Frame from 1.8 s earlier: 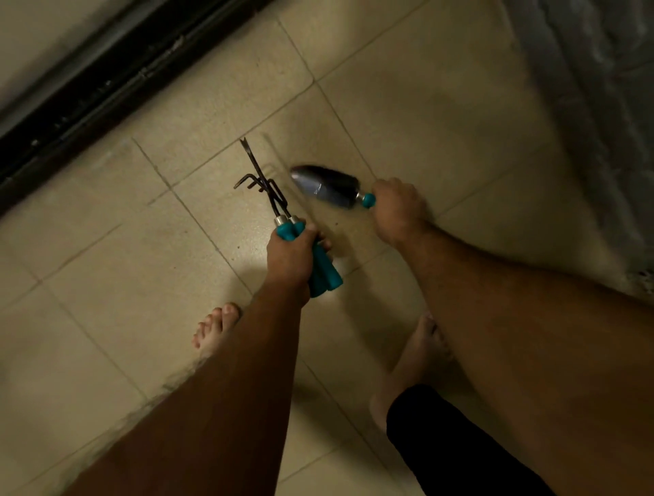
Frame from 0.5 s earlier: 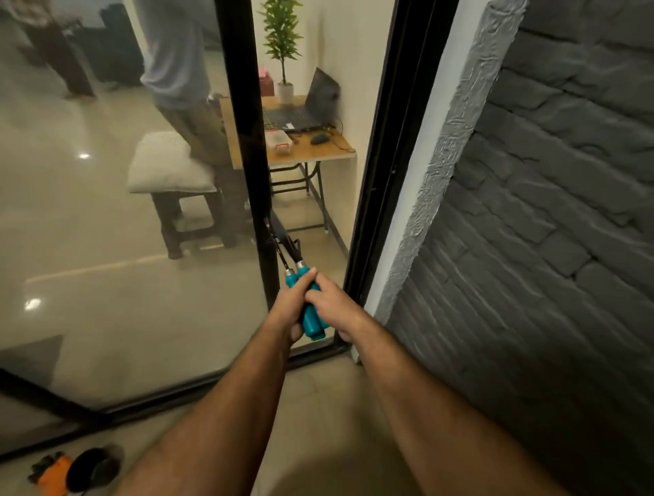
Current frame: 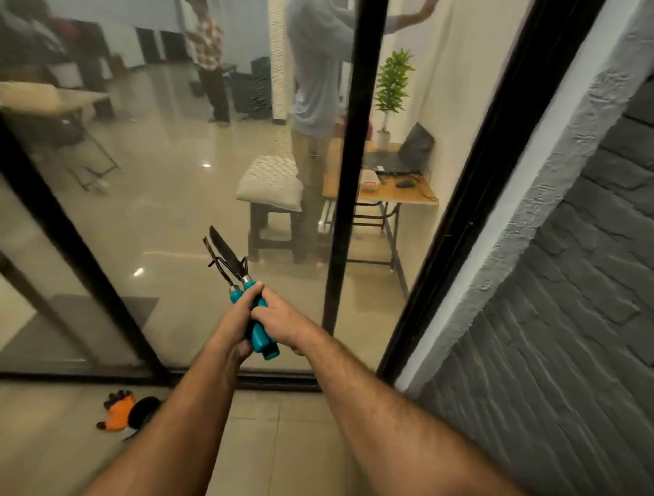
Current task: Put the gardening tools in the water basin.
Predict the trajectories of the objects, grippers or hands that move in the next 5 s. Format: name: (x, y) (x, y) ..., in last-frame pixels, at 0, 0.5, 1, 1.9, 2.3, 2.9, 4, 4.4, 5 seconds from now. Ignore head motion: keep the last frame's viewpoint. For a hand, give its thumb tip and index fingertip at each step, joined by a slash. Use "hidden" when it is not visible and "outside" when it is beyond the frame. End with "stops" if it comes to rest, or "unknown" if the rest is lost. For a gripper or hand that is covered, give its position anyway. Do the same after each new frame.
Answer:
teal-handled gardening tools: (245, 291) outside outside outside outside hidden hidden outside outside
left hand: (264, 284)/(274, 292) outside outside outside outside unknown
right hand: (249, 314)/(247, 289) outside outside outside outside unknown

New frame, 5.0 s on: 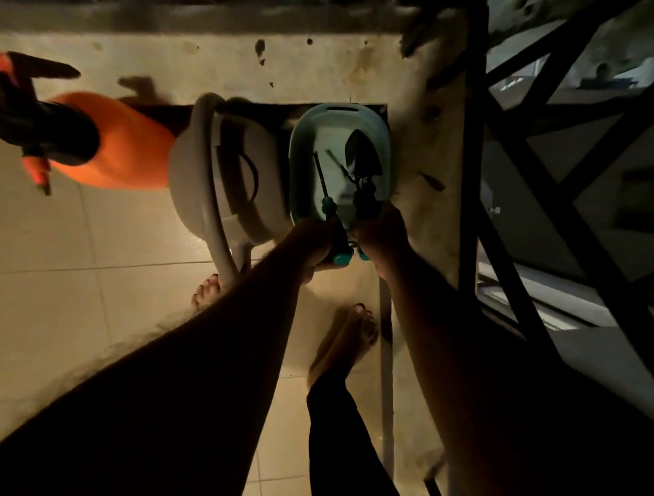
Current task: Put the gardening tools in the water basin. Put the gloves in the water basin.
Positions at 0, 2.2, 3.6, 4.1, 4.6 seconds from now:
teal-handled gardening tools: (349, 202) (356, 190) hidden hidden hidden
left hand: (343, 220)/(344, 233) (361, 216)/(359, 220) unknown
right hand: (351, 225)/(356, 212) (372, 214)/(382, 214) unknown

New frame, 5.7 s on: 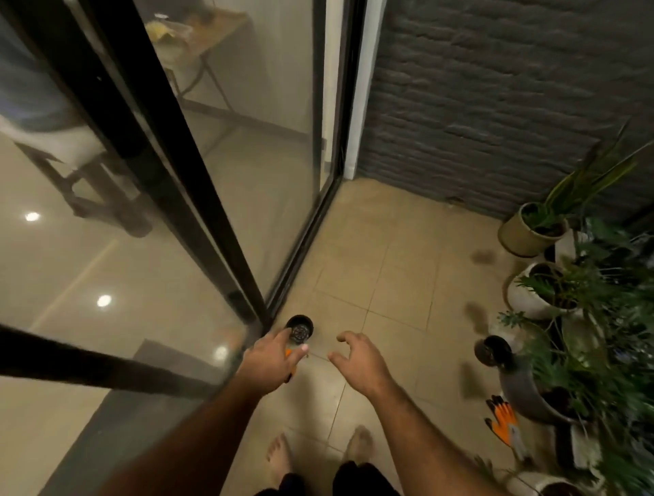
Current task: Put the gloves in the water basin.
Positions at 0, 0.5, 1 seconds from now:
left hand: (305, 344)/(288, 326) (292, 332)/(277, 333) (284, 352)/(282, 360)
right hand: (331, 354)/(337, 338) (313, 336)/(314, 326) (295, 362)/(295, 352)

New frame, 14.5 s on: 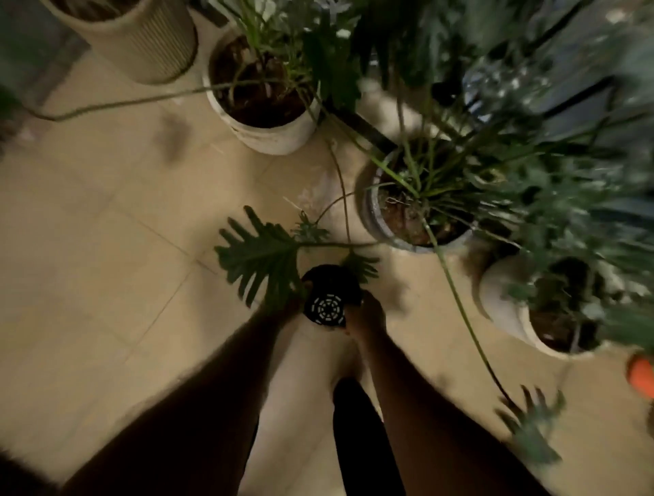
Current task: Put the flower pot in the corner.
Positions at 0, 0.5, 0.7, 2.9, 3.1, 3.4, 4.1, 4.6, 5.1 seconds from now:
small black flower pot: (383, 271) outside hidden hidden hidden outside outside outside hidden

